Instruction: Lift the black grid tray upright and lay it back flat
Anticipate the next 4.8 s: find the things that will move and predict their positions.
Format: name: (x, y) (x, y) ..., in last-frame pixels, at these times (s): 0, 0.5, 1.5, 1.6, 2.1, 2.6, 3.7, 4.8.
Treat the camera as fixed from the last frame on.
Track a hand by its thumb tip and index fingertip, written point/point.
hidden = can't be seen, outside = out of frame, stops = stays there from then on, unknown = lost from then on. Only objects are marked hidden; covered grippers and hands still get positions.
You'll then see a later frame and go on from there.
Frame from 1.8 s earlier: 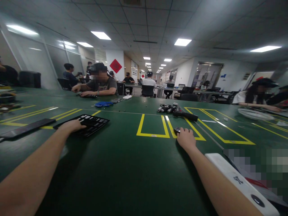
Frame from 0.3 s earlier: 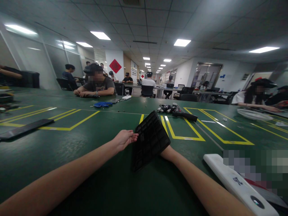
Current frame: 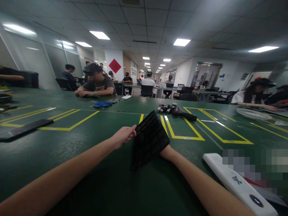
black grid tray: (149, 139) (149, 140) (150, 139) (150, 140) (149, 140) (150, 140) hidden (83, 126)
left hand: (139, 128)/(136, 135) (139, 139)/(141, 139) (141, 138)/(142, 138) (143, 136)/(141, 138) (143, 136)/(142, 137) (139, 134)/(139, 134) unknown
right hand: (148, 140)/(143, 134) (149, 140)/(144, 137) (149, 141)/(145, 136) (150, 140)/(145, 136) (149, 140)/(144, 135) (148, 140)/(143, 134) (178, 133)/(180, 131) (175, 130)/(178, 124)

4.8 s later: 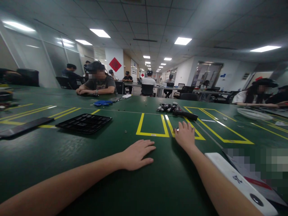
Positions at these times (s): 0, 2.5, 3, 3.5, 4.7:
black grid tray: (84, 124) (152, 139) stops
left hand: (152, 160)/(157, 148) (147, 139)/(145, 134) (140, 131)/(138, 133) (143, 135)/(142, 134) (143, 136)/(143, 137)

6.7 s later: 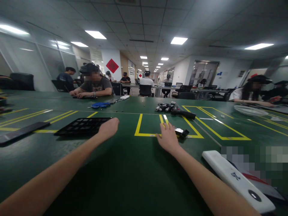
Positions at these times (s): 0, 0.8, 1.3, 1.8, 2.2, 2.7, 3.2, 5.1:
black grid tray: (84, 127) (84, 127) (84, 127) (84, 127) (95, 124) (147, 135) (146, 140) (146, 140)
small black bracket with white label: (182, 133) (182, 133) (178, 130) (178, 130) (175, 130) hidden hidden hidden
right hand: (158, 134)/(161, 125) (173, 130)/(175, 125) (175, 132)/(178, 131) (175, 132)/(178, 130) (172, 132)/(173, 127) (149, 143)/(148, 134) (148, 143)/(142, 134) (147, 143)/(142, 134)

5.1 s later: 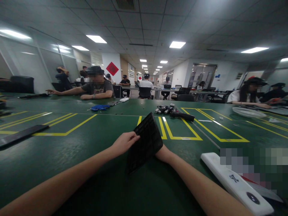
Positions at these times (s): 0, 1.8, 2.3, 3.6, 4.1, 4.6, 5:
black grid tray: (144, 142) (79, 130) (78, 130) (78, 130) (78, 130) (114, 133) (143, 135)
left hand: (139, 137)/(135, 143) (91, 127)/(81, 131) (124, 131)/(127, 130) (121, 137)/(122, 138) unknown
right hand: (146, 145)/(140, 136) (174, 134)/(176, 131) (147, 144)/(148, 135) (173, 134)/(174, 132) (172, 134)/(174, 131) (170, 135)/(170, 129) (148, 144)/(147, 132)

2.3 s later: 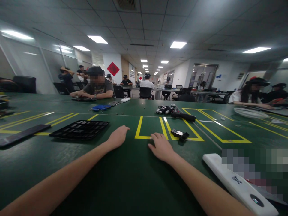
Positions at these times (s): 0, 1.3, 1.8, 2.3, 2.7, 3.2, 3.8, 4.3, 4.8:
black grid tray: (81, 130) (81, 130) (81, 130) (116, 132) (145, 135) (150, 142) (148, 143) stops
small black bracket with white label: (180, 135) (177, 132) (177, 133) (174, 133) hidden hidden hidden hidden hidden
left hand: (125, 131)/(129, 130) (123, 137)/(124, 138) unknown
right hand: (149, 143)/(150, 135) (174, 134)/(176, 132) (174, 134)/(176, 131) (171, 135)/(172, 128) (150, 144)/(149, 132) (147, 146)/(143, 136) (147, 144)/(142, 136) (148, 144)/(144, 134) (148, 143)/(143, 133)

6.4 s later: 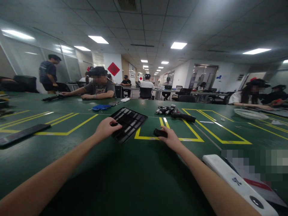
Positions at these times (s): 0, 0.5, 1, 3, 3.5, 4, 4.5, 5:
black grid tray: (127, 124) (88, 129) (88, 128) (117, 123) (147, 145) (149, 145) stops
small black bracket with white label: (161, 133) (176, 135) (178, 136) (163, 133) hidden hidden hidden hidden
left hand: (121, 126)/(116, 127) (95, 124)/(87, 128) (125, 133)/(126, 133) (114, 126)/(109, 128) (141, 145)/(140, 139) (139, 140)/(138, 137) (139, 141)/(138, 142) (138, 146)/(141, 145)
right hand: (159, 138)/(160, 127) (172, 135)/(175, 127) (141, 153)/(140, 145) (162, 137)/(163, 130) (148, 148)/(145, 139) (146, 146)/(142, 139) (146, 147)/(141, 138) (147, 147)/(143, 136)

